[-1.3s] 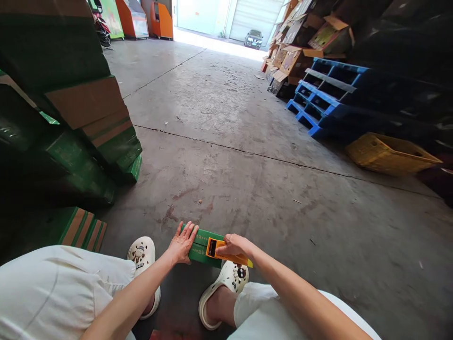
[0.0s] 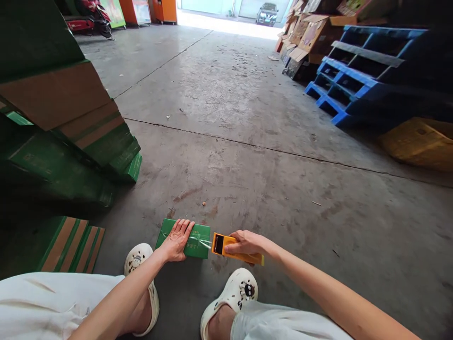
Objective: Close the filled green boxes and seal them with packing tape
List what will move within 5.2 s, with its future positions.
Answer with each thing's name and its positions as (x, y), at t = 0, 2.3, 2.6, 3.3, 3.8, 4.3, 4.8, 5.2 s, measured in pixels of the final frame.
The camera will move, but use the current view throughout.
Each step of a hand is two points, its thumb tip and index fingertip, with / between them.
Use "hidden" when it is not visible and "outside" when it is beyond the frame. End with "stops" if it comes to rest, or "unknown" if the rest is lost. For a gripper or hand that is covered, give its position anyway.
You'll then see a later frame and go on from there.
small green cardboard box: (184, 238) (186, 241) (186, 240) (190, 249) (185, 252) stops
orange packing tape dispenser: (235, 247) (228, 245) (230, 248) (247, 256) (214, 273) (219, 268) (233, 257) (224, 251)
left hand: (182, 252)/(194, 222) (172, 223)/(170, 226) (169, 221)/(165, 222) (191, 240)/(180, 222) (190, 240)/(191, 248) (169, 232)/(169, 234) (164, 231)/(166, 234) (176, 236)/(177, 232)
right hand: (228, 248)/(233, 248) (221, 247)/(222, 243) (229, 246)/(229, 242) (235, 256)/(241, 254) (205, 277)/(207, 263) (211, 278)/(217, 266) (225, 262)/(226, 256) (218, 256)/(220, 252)

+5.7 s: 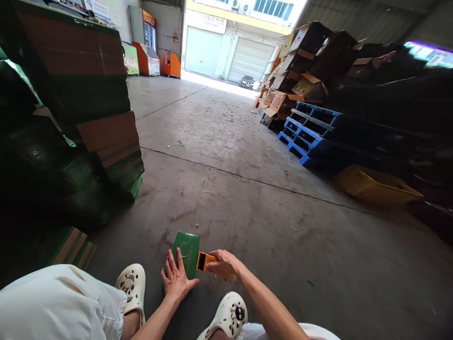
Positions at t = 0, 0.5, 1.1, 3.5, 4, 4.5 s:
small green cardboard box: (185, 259) (165, 256) (171, 259) (183, 268) stops
orange packing tape dispenser: (198, 258) (180, 254) (197, 264) outside outside (189, 335)
left hand: (194, 280)/(179, 250) (153, 258)/(147, 242) (172, 273)/(173, 245) (166, 301)/(176, 254) stops

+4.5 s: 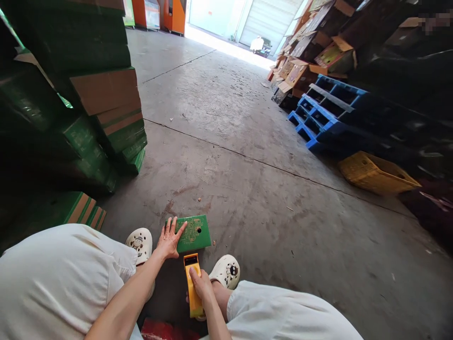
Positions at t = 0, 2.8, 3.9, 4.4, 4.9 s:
small green cardboard box: (190, 234) (187, 215) (183, 209) outside (20, 231)
orange packing tape dispenser: (194, 284) (191, 252) (197, 244) (194, 235) (194, 239)
left hand: (174, 257)/(185, 223) (191, 230)/(192, 203) (189, 224)/(190, 196) (69, 176)/(31, 120) (35, 228)/(27, 201)
right hand: (192, 267)/(191, 273) (188, 235)/(188, 243) (197, 231)/(195, 237) (195, 222)/(193, 226) (193, 225)/(191, 228)

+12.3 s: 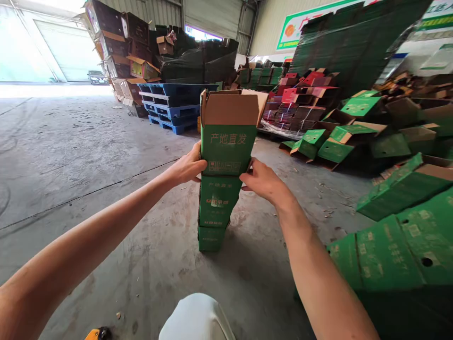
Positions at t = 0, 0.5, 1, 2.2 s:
pair of stacked open green boxes: (226, 156) (230, 157) (193, 136) (152, 233)
left hand: (203, 166)/(211, 144) (200, 144)/(210, 144) (147, 119)/(167, 111) (121, 247)/(114, 233)
right hand: (238, 173)/(236, 162) (266, 138)/(234, 137) (252, 107)/(207, 98) (201, 261)/(196, 258)

